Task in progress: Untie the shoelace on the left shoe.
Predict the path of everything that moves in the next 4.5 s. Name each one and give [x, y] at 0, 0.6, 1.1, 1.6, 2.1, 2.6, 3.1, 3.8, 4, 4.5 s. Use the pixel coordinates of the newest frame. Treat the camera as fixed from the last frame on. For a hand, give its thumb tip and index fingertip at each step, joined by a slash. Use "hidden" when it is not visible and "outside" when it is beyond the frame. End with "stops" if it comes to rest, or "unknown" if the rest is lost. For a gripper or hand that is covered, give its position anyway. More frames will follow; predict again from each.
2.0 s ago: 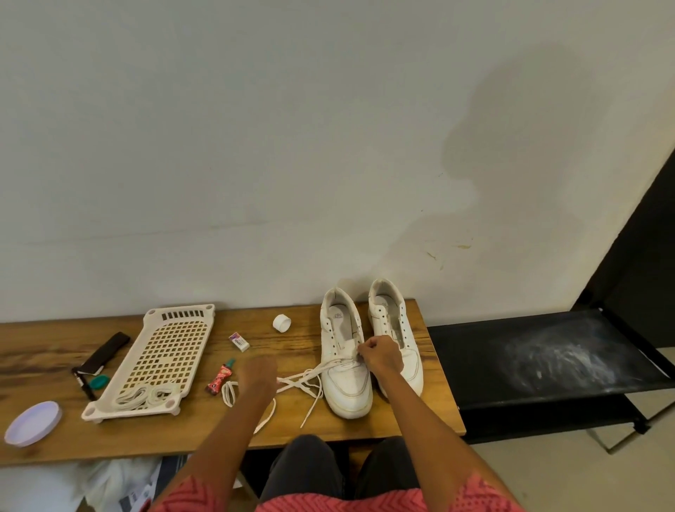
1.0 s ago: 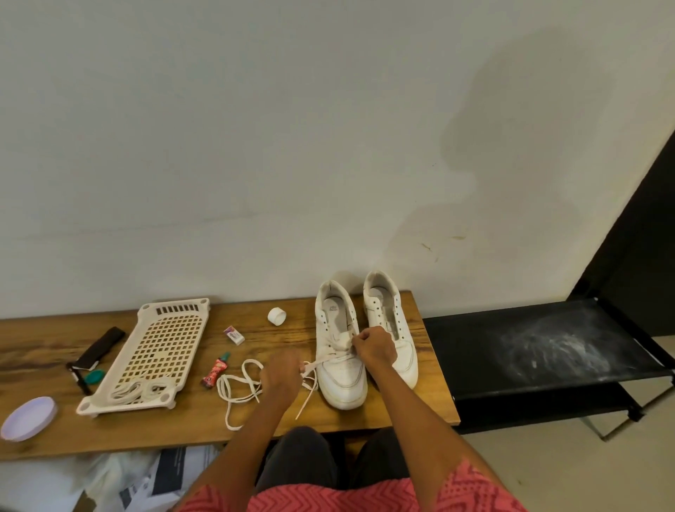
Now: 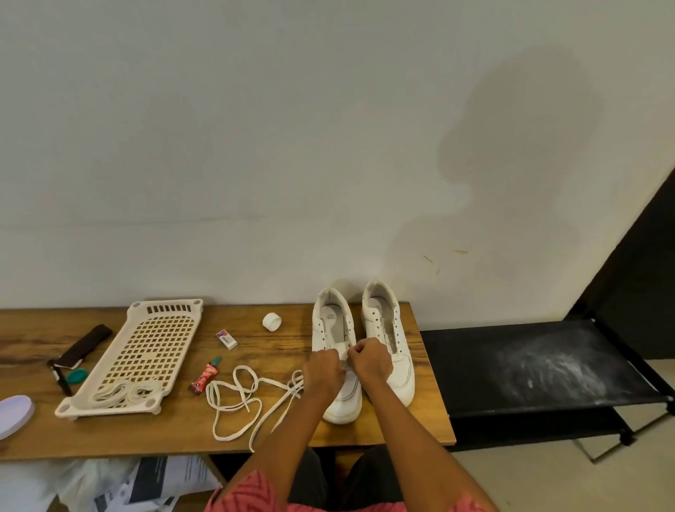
white shoelace: [290, 393] [290, 388] [296, 390] [284, 390] [305, 386] [323, 371] [321, 366] [343, 359] [330, 367] [295, 370]
left hand: [342, 365]/[333, 361] [348, 360]/[342, 360] [353, 369]/[352, 369] [249, 356]/[241, 352] [329, 325]/[314, 338] [318, 339]/[319, 351] [325, 346]/[320, 357] [334, 359]/[327, 364] [330, 362]/[326, 365] [276, 363]/[270, 357]
right hand: [351, 346]/[354, 350] [350, 349]/[350, 356] [343, 346]/[351, 348] [346, 348]/[349, 356] [324, 357]/[326, 343] [373, 334]/[377, 320] [351, 310]/[357, 303] [350, 315]/[353, 306] [324, 335]/[328, 316] [329, 343]/[334, 322]

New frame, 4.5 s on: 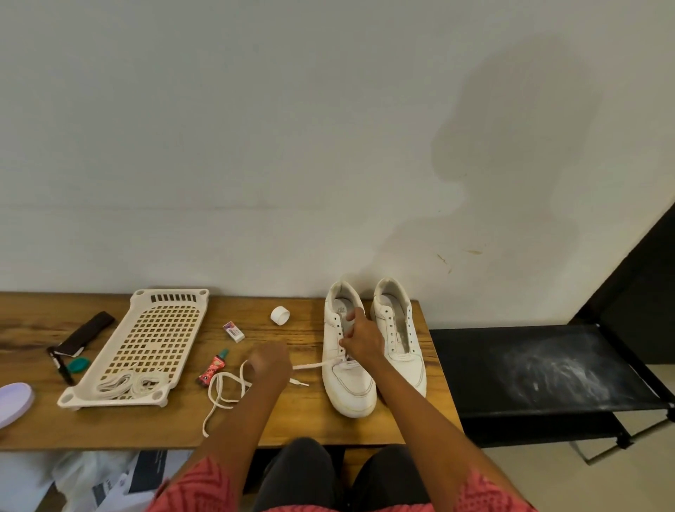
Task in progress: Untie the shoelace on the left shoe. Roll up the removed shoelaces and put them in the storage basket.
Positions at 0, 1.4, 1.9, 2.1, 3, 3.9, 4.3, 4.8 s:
white shoelace: [306, 366] [279, 357] [259, 368] [260, 368] [260, 369] [315, 356] [327, 344] [349, 303]
white sneaker: [347, 353] [346, 352] [347, 351] [348, 349] [348, 351] [368, 477] stops
left hand: [287, 358]/[281, 352] [267, 351]/[262, 348] [342, 354]/[328, 347] [343, 357]/[329, 362] [336, 344]/[333, 350] [328, 252]/[331, 261] [340, 204]/[350, 211] [357, 216]/[367, 226]
right hand: [341, 340]/[347, 319] [342, 342]/[346, 322] [341, 342]/[346, 322] [342, 342]/[347, 322] [341, 341]/[347, 326] [317, 277]/[317, 271] [353, 211]/[369, 190] [361, 184]/[340, 181]

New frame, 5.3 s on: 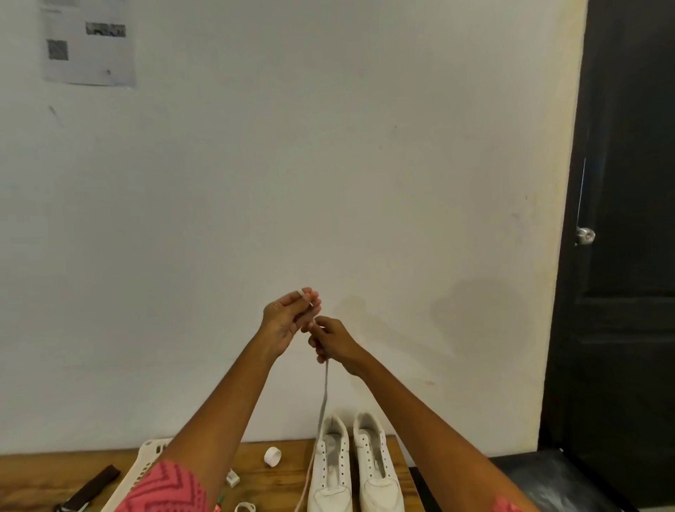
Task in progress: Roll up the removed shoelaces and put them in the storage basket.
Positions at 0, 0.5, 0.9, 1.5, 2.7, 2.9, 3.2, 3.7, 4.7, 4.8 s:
white shoelace: [325, 391] [348, 380] [357, 373] [359, 396] [335, 377] [345, 373] [358, 374] [305, 376] [341, 365] [344, 362]
left hand: [309, 299]/[312, 294] [311, 336]/[320, 337] [332, 324]/[345, 328] [306, 343]/[315, 355] [307, 324]/[313, 324] [320, 332]/[321, 335] [332, 330]/[339, 333] [313, 309]/[321, 309] [323, 332]/[327, 339] [329, 341]/[332, 349]
right hand: [307, 323]/[303, 335] [312, 329]/[321, 339] [323, 298]/[325, 320] [315, 336]/[323, 347] [319, 293]/[314, 316] [334, 284]/[323, 301] [336, 300]/[334, 317] [318, 322]/[305, 322] [323, 293]/[323, 311] [327, 291]/[327, 309]

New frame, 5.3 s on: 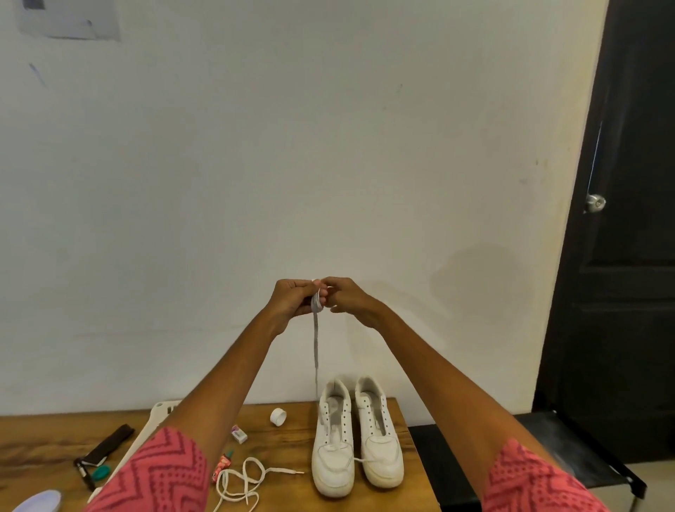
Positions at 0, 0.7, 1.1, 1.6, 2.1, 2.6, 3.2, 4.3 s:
white shoelace: [315, 322] [346, 326] [328, 312] [324, 308] [294, 294] [327, 298] [317, 330] [328, 335]
left hand: [318, 282]/[325, 287] [316, 294]/[316, 303] [324, 301]/[334, 310] [320, 281]/[331, 286] [283, 265]/[290, 270] [321, 303]/[318, 314] [324, 308]/[332, 319] [329, 317]/[337, 324]
right hand: [326, 304]/[313, 291] [321, 275]/[324, 294] [337, 281]/[339, 300] [324, 316]/[320, 315] [311, 309]/[307, 325] [329, 264]/[328, 284] [323, 307]/[313, 314] [331, 274]/[327, 288]

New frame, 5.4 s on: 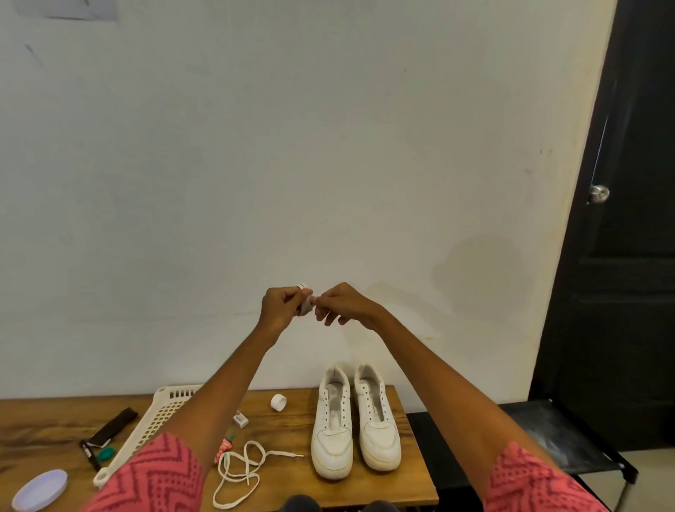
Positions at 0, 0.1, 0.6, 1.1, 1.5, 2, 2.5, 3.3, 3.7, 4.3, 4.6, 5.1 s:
white shoelace: [306, 303] [312, 295] [310, 336] [291, 324] [287, 306] [283, 350] [257, 360] [206, 395] [216, 398] [223, 393] [199, 402] [178, 408]
left hand: [305, 289]/[310, 298] [311, 298]/[315, 307] [316, 336]/[317, 334] [293, 317]/[298, 311] [291, 310]/[294, 308] [290, 342]/[294, 345] [265, 339]/[271, 351] [207, 385]/[215, 386] [214, 391]/[221, 392] [216, 399]/[211, 391] [192, 407]/[193, 401] [170, 409]/[173, 405]
right hand: [314, 299]/[317, 316] [316, 299]/[319, 314] [317, 309]/[312, 310] [292, 339]/[285, 325] [292, 315]/[295, 333] [290, 321]/[287, 323] [260, 330]/[261, 339] [211, 382]/[206, 383] [219, 390]/[216, 387] [231, 390]/[229, 389] [206, 400]/[204, 403] [185, 403]/[184, 411]

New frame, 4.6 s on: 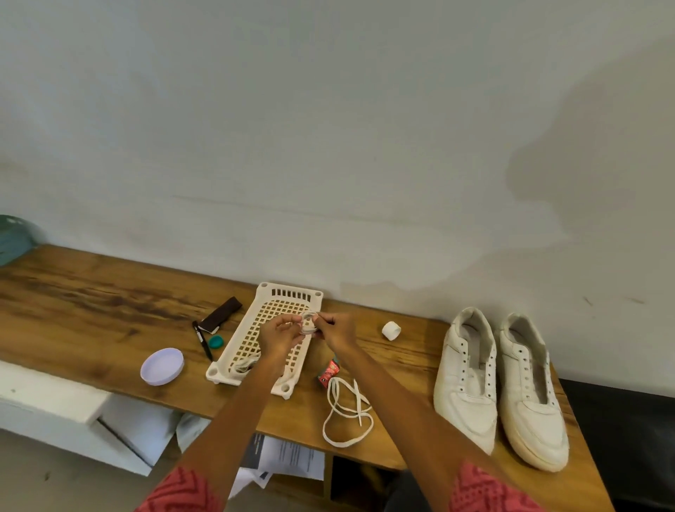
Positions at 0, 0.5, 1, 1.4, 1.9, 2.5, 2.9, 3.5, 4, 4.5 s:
white shoelace: [308, 323] [281, 310] [277, 303] [278, 304] [278, 304] [278, 304] hidden hidden hidden hidden
white shoelace: [346, 408] [346, 408] [346, 408] [346, 408] [346, 408] [382, 385] [486, 386] [612, 288] [623, 367] [568, 434]
left hand: [300, 328]/[302, 322] [273, 310]/[276, 308] [272, 296]/[270, 293] [276, 293]/[269, 291] [336, 358]/[343, 359] [409, 334]/[409, 326] [533, 207]/[524, 212] [627, 130]/[588, 145] [662, 174]/[661, 184] [584, 153]/[572, 140]
right hand: [314, 320]/[311, 321] [288, 306]/[287, 314] [284, 302]/[287, 308] [308, 290]/[310, 304] [389, 380]/[393, 377] [418, 315]/[415, 314] [554, 174]/[560, 174] outside/[669, 114] [667, 133]/[628, 121] [577, 214]/[552, 236]

